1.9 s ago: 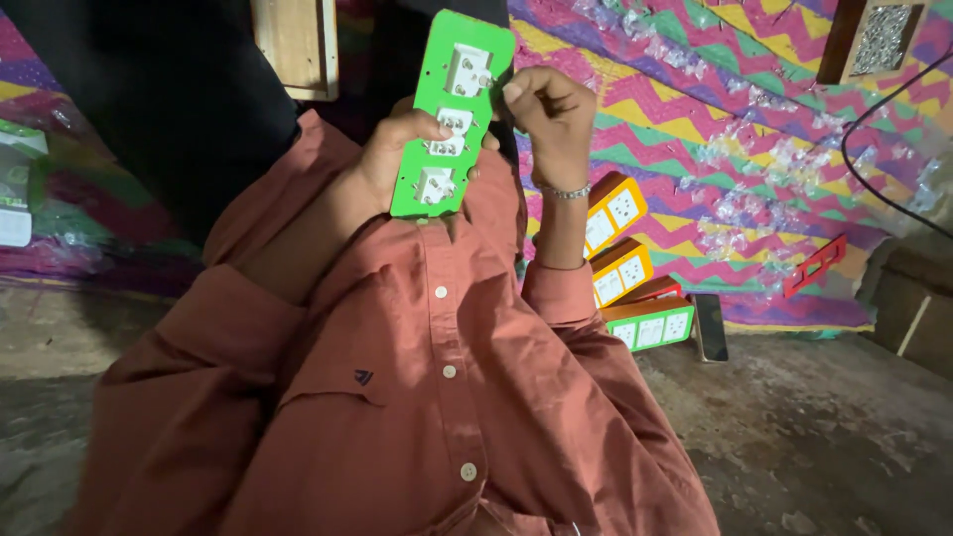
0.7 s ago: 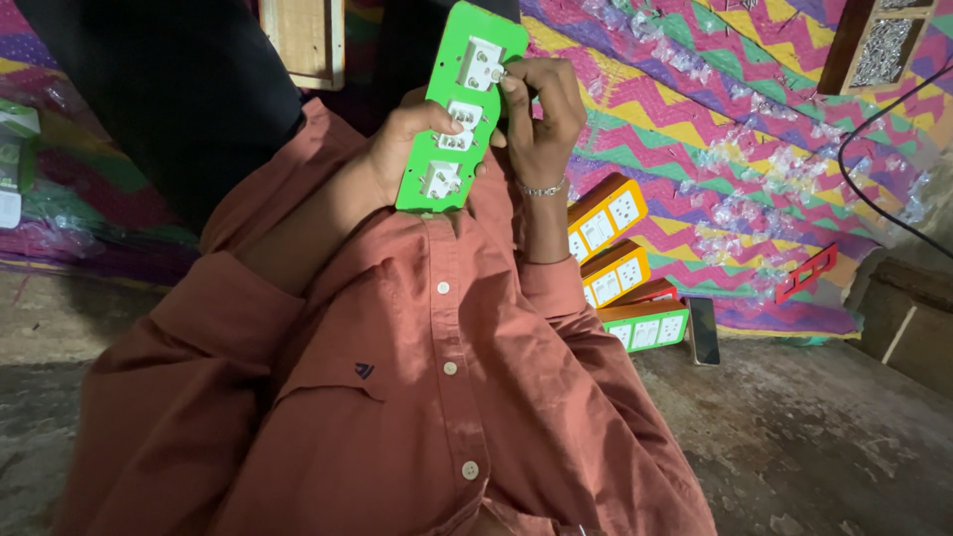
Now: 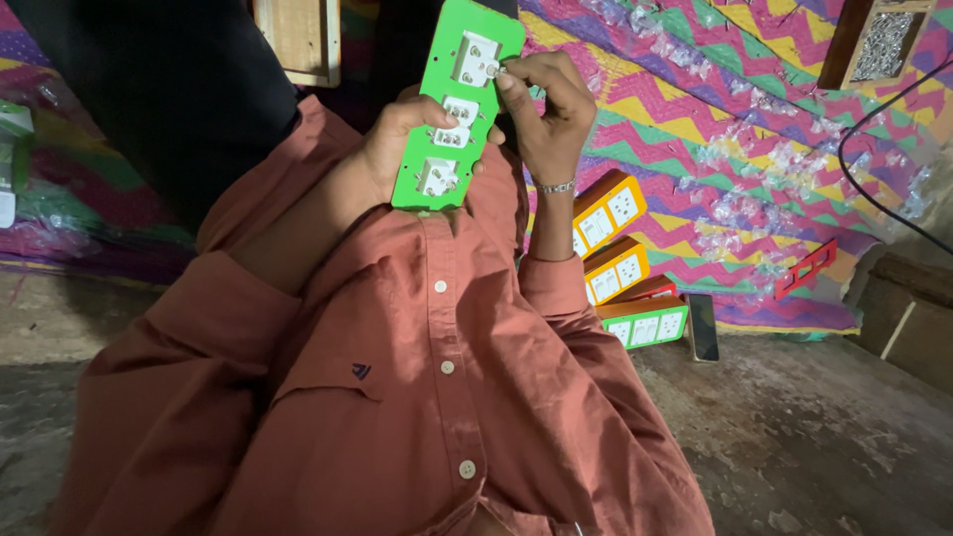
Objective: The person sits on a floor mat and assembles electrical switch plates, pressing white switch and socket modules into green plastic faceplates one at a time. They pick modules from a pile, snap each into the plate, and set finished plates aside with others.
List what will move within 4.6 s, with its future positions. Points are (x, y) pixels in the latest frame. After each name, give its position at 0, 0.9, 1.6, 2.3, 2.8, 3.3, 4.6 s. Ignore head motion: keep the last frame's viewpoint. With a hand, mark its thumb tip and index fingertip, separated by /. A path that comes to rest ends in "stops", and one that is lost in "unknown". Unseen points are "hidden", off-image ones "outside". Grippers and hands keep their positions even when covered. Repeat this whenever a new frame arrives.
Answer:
right hand: (504, 75)/(508, 66) (509, 110)/(509, 60) (496, 81)/(511, 62) (498, 85)/(508, 64) (510, 112)/(515, 103) (525, 122)/(510, 74) (543, 114)/(502, 99)

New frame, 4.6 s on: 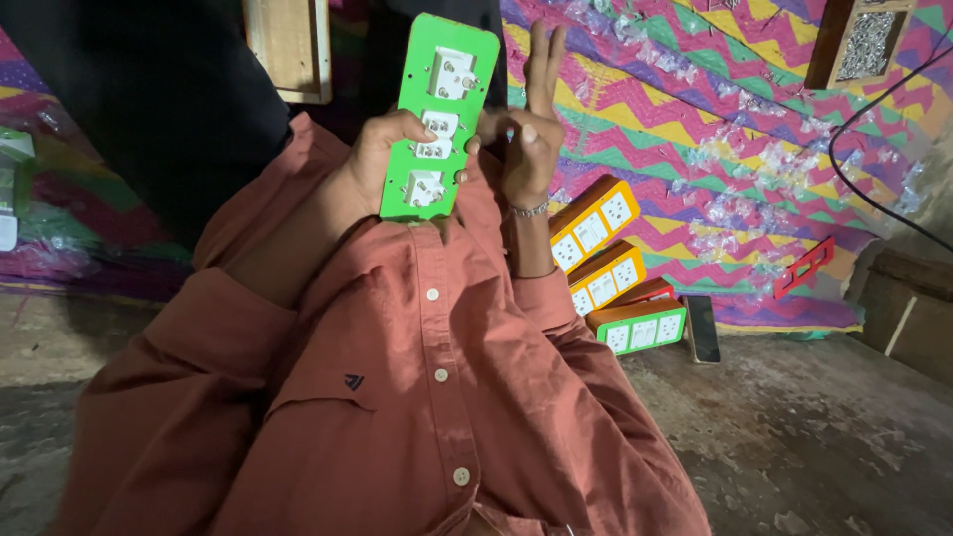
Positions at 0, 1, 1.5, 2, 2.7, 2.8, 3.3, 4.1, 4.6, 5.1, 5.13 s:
green switch faceplate with white modules: (438, 118) (438, 119) (433, 116) (438, 81) (437, 93) (438, 94) (442, 97) (439, 99) (424, 73) (445, 101) (448, 106)
left hand: (428, 132)/(479, 115) (426, 135)/(479, 117) (423, 127)/(465, 91) (451, 152)/(442, 68) (444, 144)/(462, 104) (446, 142)/(462, 104) (451, 156)/(470, 110) (455, 162)/(472, 112) (413, 127)/(424, 45) (416, 131)/(444, 32) (422, 134)/(452, 39)
right hand: (531, 123)/(491, 111) (549, 126)/(478, 93) (570, 101)/(541, 90) (525, 117)/(530, 110) (548, 105)/(555, 95) (549, 111)/(556, 103) (502, 103)/(514, 91) (496, 119)/(498, 99) (546, 99)/(549, 84) (531, 87)/(539, 77) (532, 87)/(541, 80)

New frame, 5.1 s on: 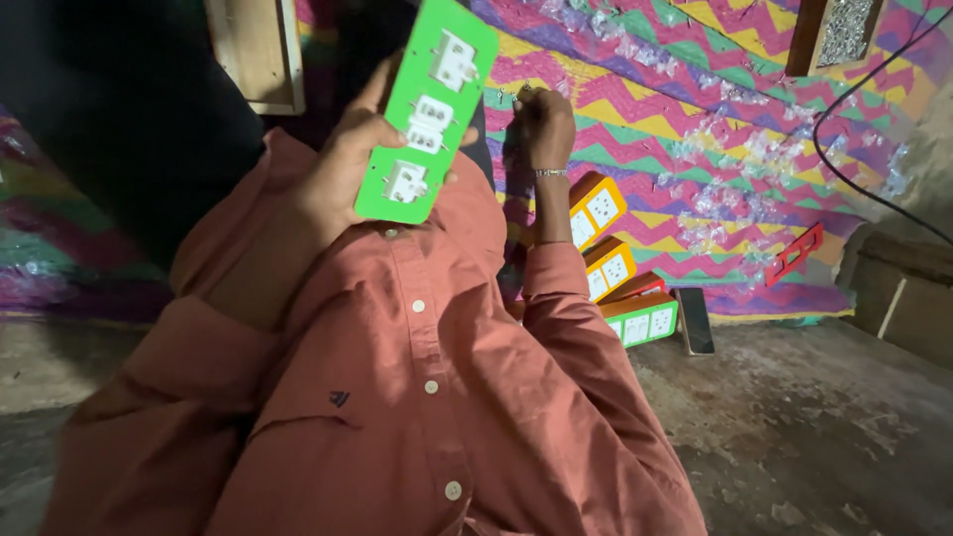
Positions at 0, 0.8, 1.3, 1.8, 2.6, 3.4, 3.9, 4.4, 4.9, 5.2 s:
green switch faceplate with white modules: (427, 115) (451, 132) stops
left hand: (402, 145)/(428, 47) (430, 155)/(458, 67) (436, 153)/(461, 73) (439, 159)/(464, 73) (442, 163)/(454, 70) stops
right hand: (513, 89)/(522, 82) (548, 89)/(551, 83) (474, 96)/(479, 74) (480, 96)/(491, 73) (478, 81)/(495, 74) (488, 101)/(494, 91) (488, 101)/(493, 88) (487, 101)/(499, 91) (485, 86)/(502, 84) (485, 80)/(496, 82)

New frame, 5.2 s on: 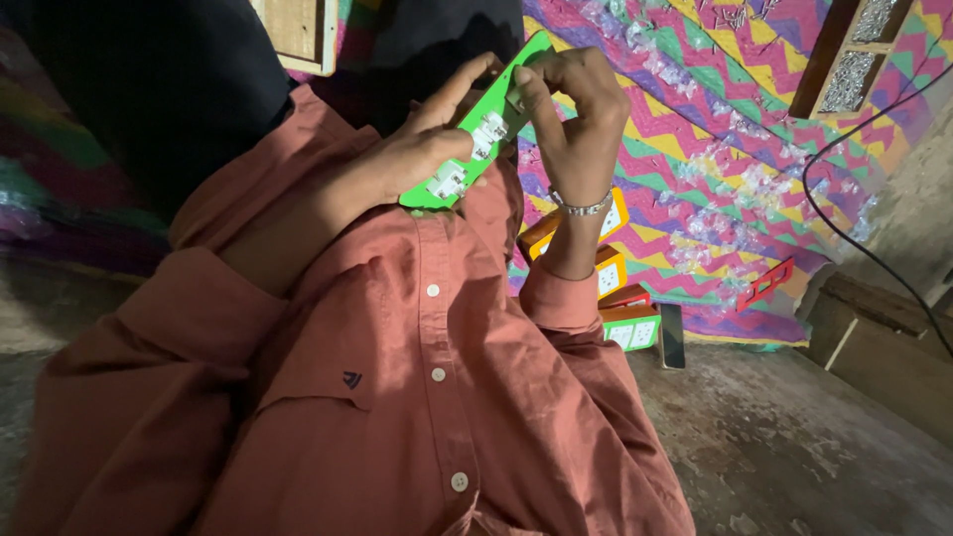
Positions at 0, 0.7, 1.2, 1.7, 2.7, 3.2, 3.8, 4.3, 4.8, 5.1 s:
green switch faceplate with white modules: (479, 127) (465, 64) (444, 72) (457, 107) (476, 127) stops
left hand: (466, 149)/(494, 54) (492, 119)/(548, 99) (438, 114)/outside (441, 131)/(468, 30) (466, 153)/(511, 65) (466, 153)/(512, 66) (469, 149)/(505, 59) (469, 152)/(505, 60) (470, 152)/(505, 58) (468, 157)/(511, 65)
right hand: (524, 73)/(534, 76) (556, 101)/(537, 74) (595, 120)/(580, 116) (535, 122)/(522, 124) (517, 73)/(527, 70) (519, 70)/(530, 68) (525, 89)/(533, 72) (525, 88)/(536, 77) (525, 90)/(533, 81) (538, 71)/(546, 68)

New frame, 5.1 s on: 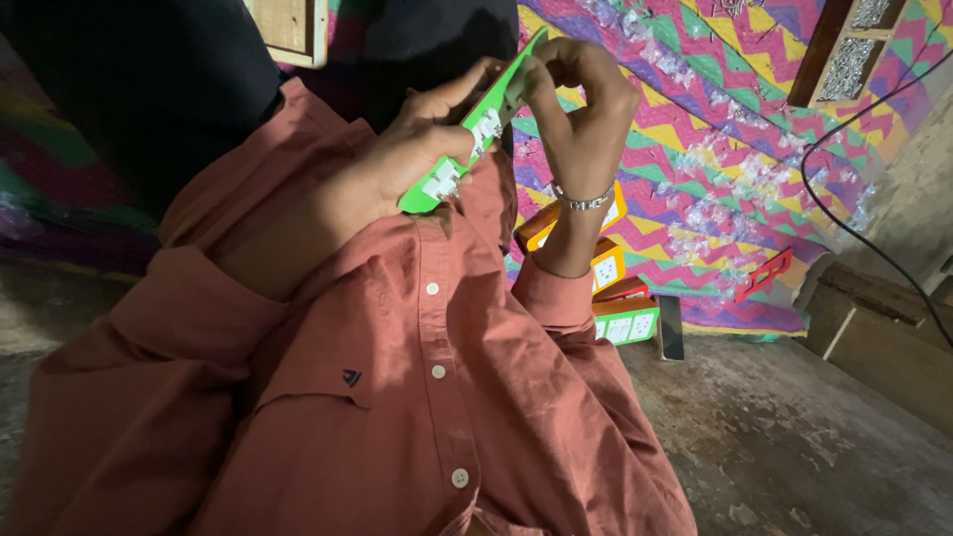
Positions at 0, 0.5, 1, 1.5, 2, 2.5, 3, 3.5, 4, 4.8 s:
left hand: (466, 152)/(508, 58) (462, 149)/(503, 58) (467, 152)/(495, 54) (469, 158)/(494, 63) (471, 161)/(499, 61) (464, 150)/(483, 54) stops
right hand: (535, 64)/(543, 60) (528, 67)/(537, 30) (546, 54)/(540, 36) (550, 52)/(541, 37) (548, 62)/(543, 37) (516, 77)/(535, 31) (503, 95)/(534, 32) (511, 78)/(535, 31) (509, 80)/(536, 29) (514, 75)/(530, 36)

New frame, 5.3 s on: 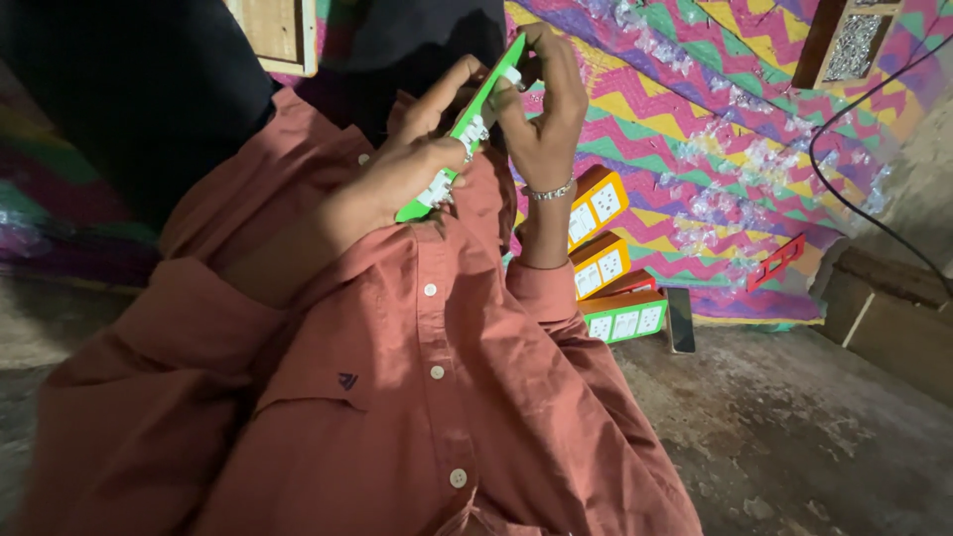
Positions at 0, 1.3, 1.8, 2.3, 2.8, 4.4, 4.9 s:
green switch faceplate with white modules: (465, 130) (460, 126) (461, 125) (451, 125) (438, 130) (540, 97) (591, 114)
open wooden switch box: (276, 31) (276, 31) (276, 31) (276, 31) (276, 31) outside (446, 70)
left hand: (459, 160)/(484, 69) (451, 147)/(467, 46) (453, 149)/(468, 51) (441, 152)/(452, 58) (435, 157)/(469, 88) (396, 41)/outside (413, 151)/outside
right hand: (506, 86)/(525, 41) (628, 485)/(666, 526) (558, 317)/(553, 320) (483, 98)/(516, 28) (475, 71)/(496, 36) (624, 113)/(606, 79) (652, 131)/(633, 124)

